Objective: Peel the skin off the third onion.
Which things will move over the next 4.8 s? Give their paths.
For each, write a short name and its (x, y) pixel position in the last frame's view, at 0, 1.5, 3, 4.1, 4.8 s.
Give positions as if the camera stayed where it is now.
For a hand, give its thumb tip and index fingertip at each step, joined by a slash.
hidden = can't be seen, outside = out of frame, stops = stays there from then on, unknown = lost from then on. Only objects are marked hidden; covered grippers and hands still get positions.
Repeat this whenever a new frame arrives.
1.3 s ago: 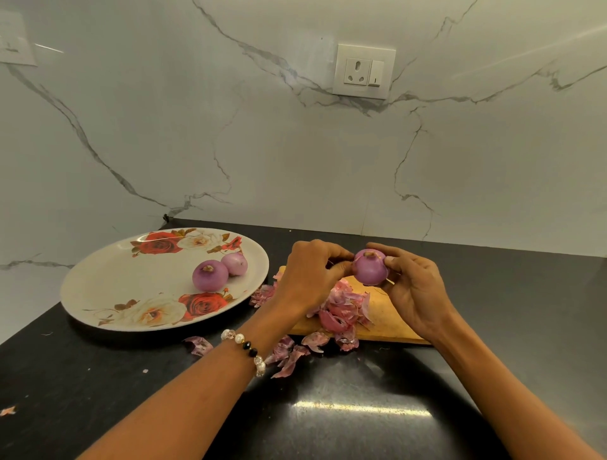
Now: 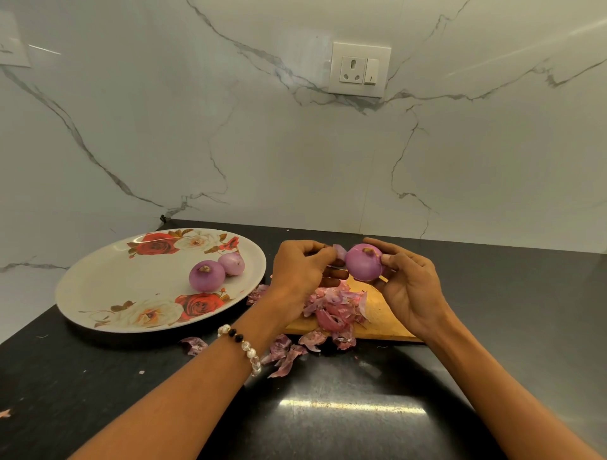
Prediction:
purple onion with dry stem tip: (364, 263) (363, 278) (359, 280) (360, 273) (364, 269)
left hand: (341, 249)/(340, 255) (354, 268)/(354, 261) (352, 269)/(352, 262) (351, 253)/(351, 257) (352, 255)/(362, 259)
right hand: (377, 259)/(367, 247) (373, 270)/(359, 258) (370, 270)/(357, 260) (370, 265)/(360, 253) (372, 263)/(363, 248)

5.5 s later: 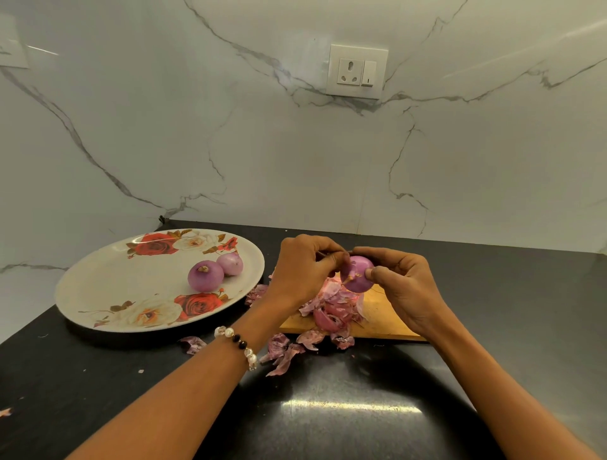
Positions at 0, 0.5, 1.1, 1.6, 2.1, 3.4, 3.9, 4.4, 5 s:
purple onion with dry stem tip: (358, 273) (361, 269) (385, 251) (366, 256) (349, 252) (351, 263) (352, 263) (356, 261) (373, 249)
left hand: (344, 254)/(348, 251) (327, 248)/(334, 249) (327, 250)/(332, 246) (370, 264)/(356, 232) (333, 256)/(338, 233) (337, 254)/(335, 254) (332, 253)/(331, 255) (328, 252)/(338, 260) (330, 250)/(340, 252)
right hand: (364, 272)/(357, 252) (370, 268)/(361, 249) (397, 248)/(395, 241) (375, 256)/(364, 244) (368, 263)/(362, 246) (344, 284)/(352, 247) (346, 283)/(355, 244) (358, 281)/(357, 247) (378, 260)/(372, 244)

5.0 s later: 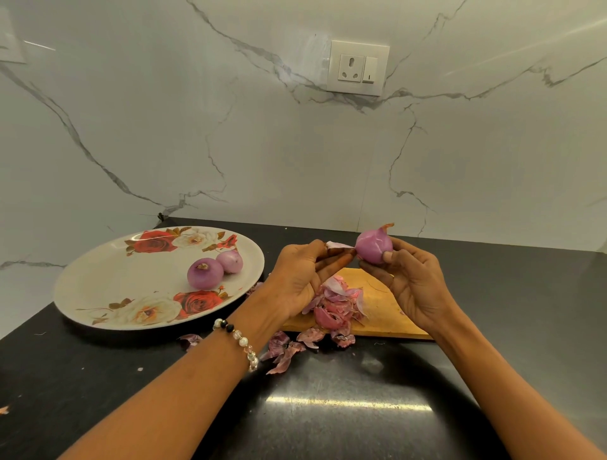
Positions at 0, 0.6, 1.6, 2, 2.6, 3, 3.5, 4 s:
purple onion with dry stem tip: (374, 247) (388, 242) (363, 252) (357, 258) (355, 259) (353, 260) (364, 250) (377, 242)
left hand: (330, 248)/(341, 249) (341, 253)/(354, 251) (335, 243)/(338, 240) (348, 254)/(345, 242) (339, 258)/(339, 250) (336, 258)/(338, 249) (334, 254)/(337, 242) (336, 261)/(348, 257)
right hand: (379, 258)/(373, 242) (400, 241)/(375, 240) (369, 258)/(362, 245) (355, 271)/(357, 245) (346, 275)/(358, 241) (344, 276)/(357, 243) (369, 257)/(363, 247) (385, 247)/(384, 247)

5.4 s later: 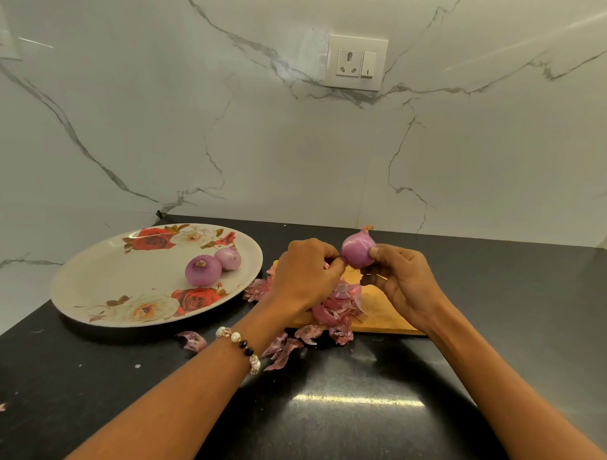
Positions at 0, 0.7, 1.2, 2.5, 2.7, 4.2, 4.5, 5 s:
purple onion with dry stem tip: (358, 249) (352, 255) (350, 253) (364, 246) (359, 249) (364, 247) (376, 243) (357, 254)
left hand: (344, 256)/(346, 262) (338, 259)/(338, 252) (333, 259)/(333, 249) (352, 245)/(346, 244) (354, 251)/(345, 249) (343, 259)/(344, 249) (343, 259)/(352, 248) (355, 251)/(343, 236)
right hand: (369, 252)/(361, 252) (345, 270)/(356, 239) (344, 269)/(354, 239) (370, 250)/(366, 246) (363, 260)/(362, 241) (366, 254)/(359, 251) (384, 245)/(376, 247) (360, 258)/(351, 258)

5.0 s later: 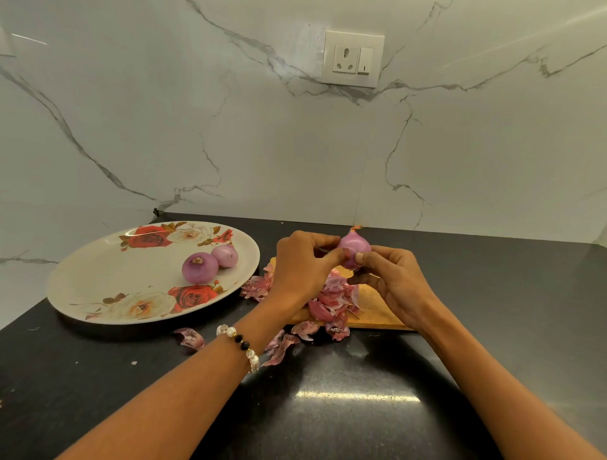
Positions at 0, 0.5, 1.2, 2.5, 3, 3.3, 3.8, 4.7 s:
purple onion with dry stem tip: (354, 250) (353, 250) (359, 246) (354, 244) (354, 243) (364, 240) (349, 244) (357, 240)
left hand: (351, 248)/(340, 233) (349, 246)/(340, 246) (344, 255)/(342, 256) (351, 248)/(341, 246) (341, 262)/(337, 247) (340, 260)/(341, 250) (342, 256)/(335, 253) (360, 256)/(340, 247)
right hand: (356, 254)/(348, 254) (354, 254)/(348, 251) (355, 254)/(356, 243) (352, 253)/(352, 239) (358, 249)/(350, 245) (371, 243)/(364, 247) (356, 251)/(347, 251) (364, 242)/(355, 247)

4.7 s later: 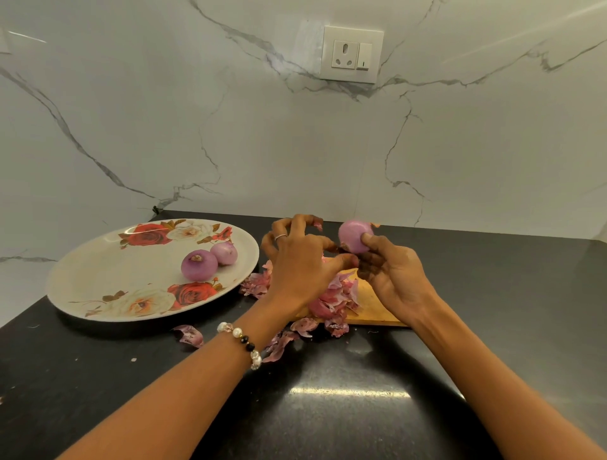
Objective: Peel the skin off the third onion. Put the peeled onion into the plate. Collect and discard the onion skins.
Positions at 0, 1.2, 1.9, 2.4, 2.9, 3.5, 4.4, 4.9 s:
purple onion with dry stem tip: (356, 236) (367, 237) (387, 242) (226, 254) (218, 265) stops
wooden cutting board: (356, 291) (356, 291) (356, 291) (356, 291) (356, 291) (356, 291) (360, 263) (363, 257)
pile of pink onion skins: (331, 296) (331, 296) (331, 296) (331, 296) (331, 296) (331, 296) (320, 275) (320, 309)
left hand: (359, 253)/(339, 244) (345, 241)/(331, 246) (337, 261)/(333, 214) (129, 220)/(134, 217) (130, 230)/(134, 228) (252, 281)/(256, 277) (277, 273)/(256, 239) (277, 238)/(272, 244)
right hand: (363, 238)/(354, 243) (364, 244)/(370, 231) (381, 250)/(389, 243) (220, 268)/(239, 253) (209, 271)/(236, 260) (415, 265)/(420, 266) (432, 290)/(437, 255) (437, 282)/(446, 246)

